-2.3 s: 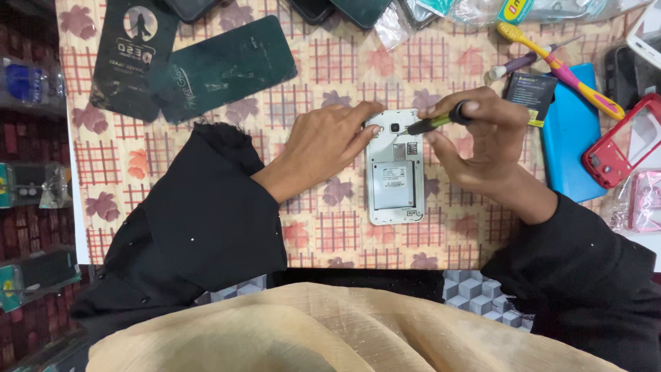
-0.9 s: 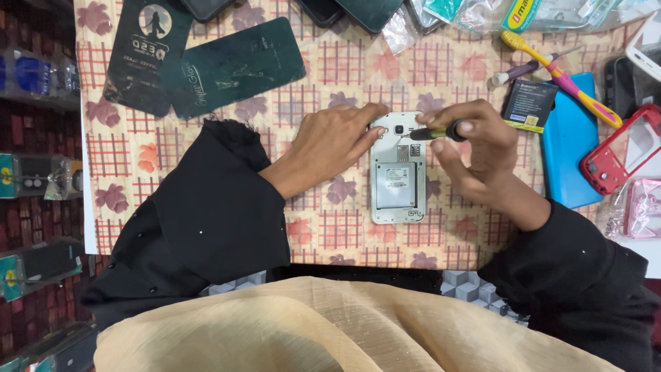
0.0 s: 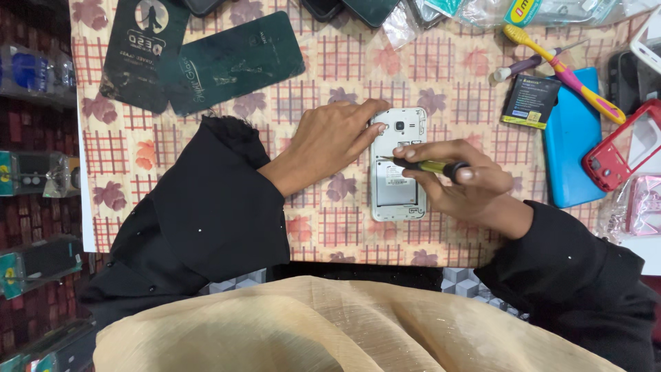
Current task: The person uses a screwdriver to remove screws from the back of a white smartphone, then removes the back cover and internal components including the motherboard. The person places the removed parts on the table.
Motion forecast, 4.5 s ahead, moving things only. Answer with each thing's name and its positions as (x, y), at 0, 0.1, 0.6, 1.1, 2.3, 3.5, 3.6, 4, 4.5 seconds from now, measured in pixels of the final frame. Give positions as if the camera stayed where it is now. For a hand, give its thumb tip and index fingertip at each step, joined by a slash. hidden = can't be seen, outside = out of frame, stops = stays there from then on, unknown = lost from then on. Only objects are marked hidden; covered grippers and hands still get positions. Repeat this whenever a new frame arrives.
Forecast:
black and yellow-green screwdriver: (428, 165) (424, 161) (422, 166) (428, 193) (402, 149) (415, 146) (416, 151) (421, 207) (415, 211)
left hand: (383, 128)/(383, 108) (383, 127)/(383, 109) (382, 128)/(383, 108) (375, 140)/(380, 117) (381, 126)/(380, 110) (382, 129)/(380, 111) (388, 135)/(381, 108) (391, 169)/(381, 104) (393, 158)/(383, 97)
right hand: (408, 170)/(453, 164) (401, 167)/(450, 160) (404, 170)/(440, 161) (420, 207)/(412, 178) (392, 159)/(418, 139) (397, 168)/(438, 138) (399, 161)/(441, 141) (407, 218)/(434, 191) (401, 222)/(440, 206)

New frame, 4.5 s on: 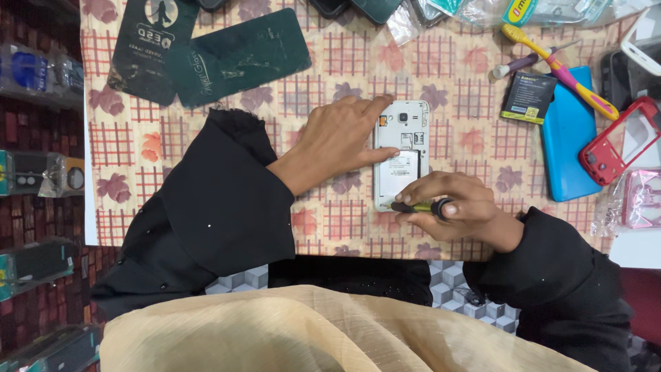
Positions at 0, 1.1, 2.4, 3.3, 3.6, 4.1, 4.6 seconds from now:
black and yellow-green screwdriver: (418, 208) (409, 219) (411, 213) (408, 213) (408, 208) (415, 207) (409, 212)
right hand: (404, 219)/(444, 202) (413, 232)/(423, 223) (403, 237)/(430, 219) (402, 228)/(425, 217) (409, 233)/(429, 209) (408, 217)/(430, 205) (393, 225)/(425, 212)

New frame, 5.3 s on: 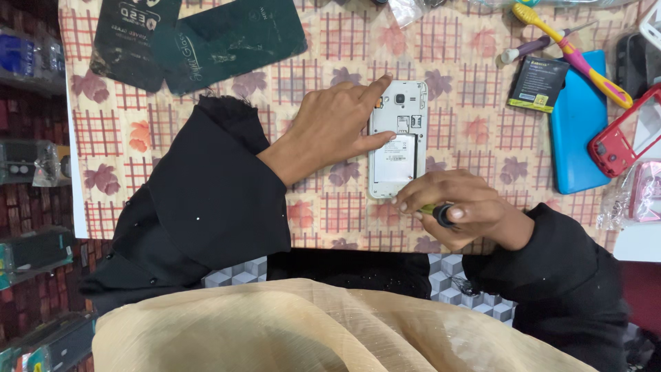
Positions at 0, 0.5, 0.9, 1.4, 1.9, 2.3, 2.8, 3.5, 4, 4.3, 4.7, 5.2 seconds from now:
black and yellow-green screwdriver: (428, 209) (431, 208) (439, 208) (440, 208) (446, 202) (445, 202) (447, 200) (449, 202) (463, 202) (473, 182) (471, 180) (462, 191)
left hand: (392, 138)/(383, 73) (381, 149)/(386, 125) (368, 189)/(369, 187) (369, 189)/(369, 188) (374, 184)/(368, 178) (376, 187)/(363, 189) (377, 191)/(371, 180) (377, 189)/(365, 186) (399, 214)/(382, 196) (389, 198)/(388, 190) (387, 193)/(384, 186) (376, 183)/(376, 173)
right hand: (420, 212)/(448, 205) (421, 208)/(452, 202) (425, 210)/(465, 209) (429, 207)/(467, 205) (429, 203)/(480, 201) (428, 204)/(478, 201) (429, 202)/(482, 196) (429, 206)/(483, 201) (440, 204)/(494, 197) (450, 184)/(518, 177) (449, 184)/(515, 176) (443, 197)/(501, 181)

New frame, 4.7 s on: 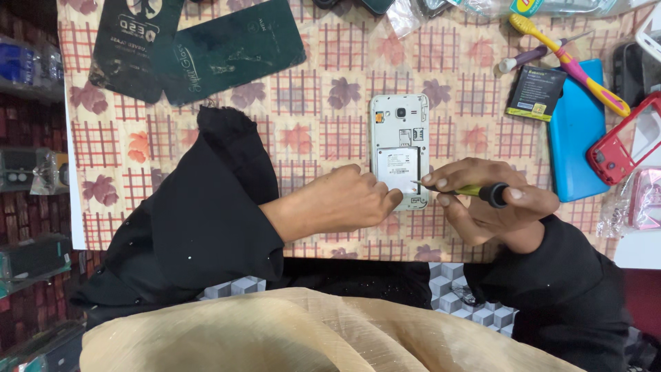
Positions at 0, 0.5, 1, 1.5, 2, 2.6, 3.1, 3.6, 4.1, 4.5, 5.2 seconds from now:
black and yellow-green screwdriver: (465, 189) (456, 200) (451, 201) (435, 210) (430, 215) (420, 218) (427, 219) (427, 213) (423, 208) (424, 219) (435, 215)
left hand: (383, 200)/(380, 193) (372, 190)/(371, 180) (324, 133)/(325, 124) (378, 218)/(398, 145) (374, 215)/(400, 147) (373, 219)/(398, 149) (375, 218)/(400, 146) (374, 216)/(401, 145) (379, 203)/(399, 157) (380, 196)/(399, 158) (382, 200)/(397, 162)
right hand: (444, 192)/(507, 186) (438, 205)/(494, 191) (432, 210)/(479, 196) (414, 218)/(458, 209) (414, 220)/(454, 212) (421, 241)/(443, 223) (436, 230)/(446, 228) (424, 220)/(448, 214) (421, 232)/(451, 213) (428, 236)/(446, 220) (433, 220)/(454, 219)

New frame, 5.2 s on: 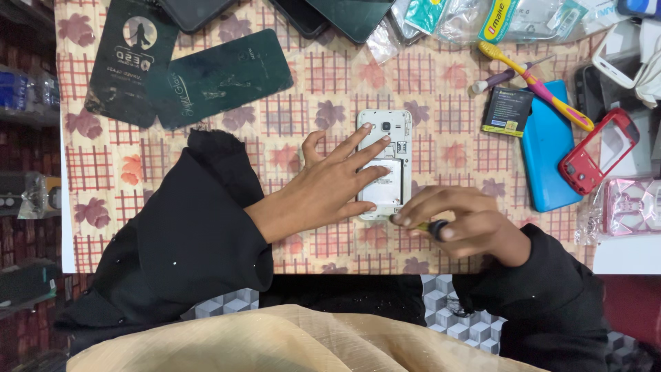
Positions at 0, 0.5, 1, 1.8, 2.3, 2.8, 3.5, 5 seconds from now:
black and yellow-green screwdriver: (421, 225) (423, 210) (419, 208) (417, 212) (427, 206) (429, 208) (437, 205) (435, 208)
left hand: (371, 212)/(384, 176) (371, 211)/(385, 176) (370, 212)/(385, 175) (370, 212)/(385, 176) (370, 212)/(383, 176) (372, 223)/(371, 213) (368, 216)/(376, 210) (337, 156)/(333, 142)
right hand: (420, 230)/(438, 229) (410, 222)/(431, 211) (409, 221)/(431, 210) (415, 211)/(421, 212) (413, 217)/(442, 205) (414, 218)/(442, 206) (418, 212)/(464, 203) (419, 218)/(458, 205)

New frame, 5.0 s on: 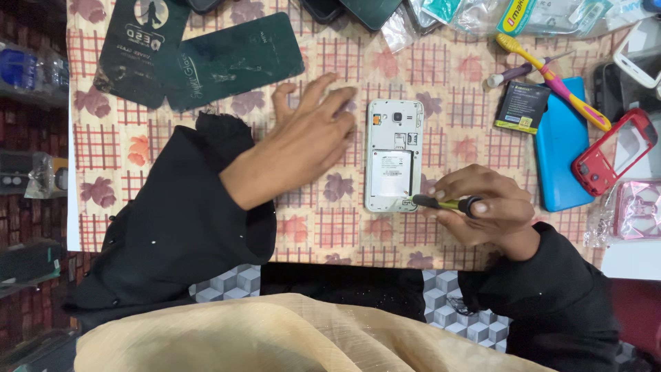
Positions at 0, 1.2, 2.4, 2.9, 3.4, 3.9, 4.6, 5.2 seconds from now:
black and yellow-green screwdriver: (446, 204) (444, 215) (436, 217) (439, 224) (438, 213) (438, 206) (505, 190) (509, 163)
left hand: (347, 147)/(344, 134) (384, 209)/(382, 193) (384, 210)/(382, 189) (384, 210)/(382, 189) (383, 209)/(381, 187) (383, 209)/(382, 188) (390, 217)/(392, 205) (398, 204)/(392, 199)
right hand: (429, 213)/(472, 200) (427, 226)/(464, 212) (439, 229)/(460, 225) (448, 227)/(454, 231) (427, 223)/(456, 217) (437, 227)/(458, 209) (471, 200)/(551, 188) (473, 167)/(555, 164)

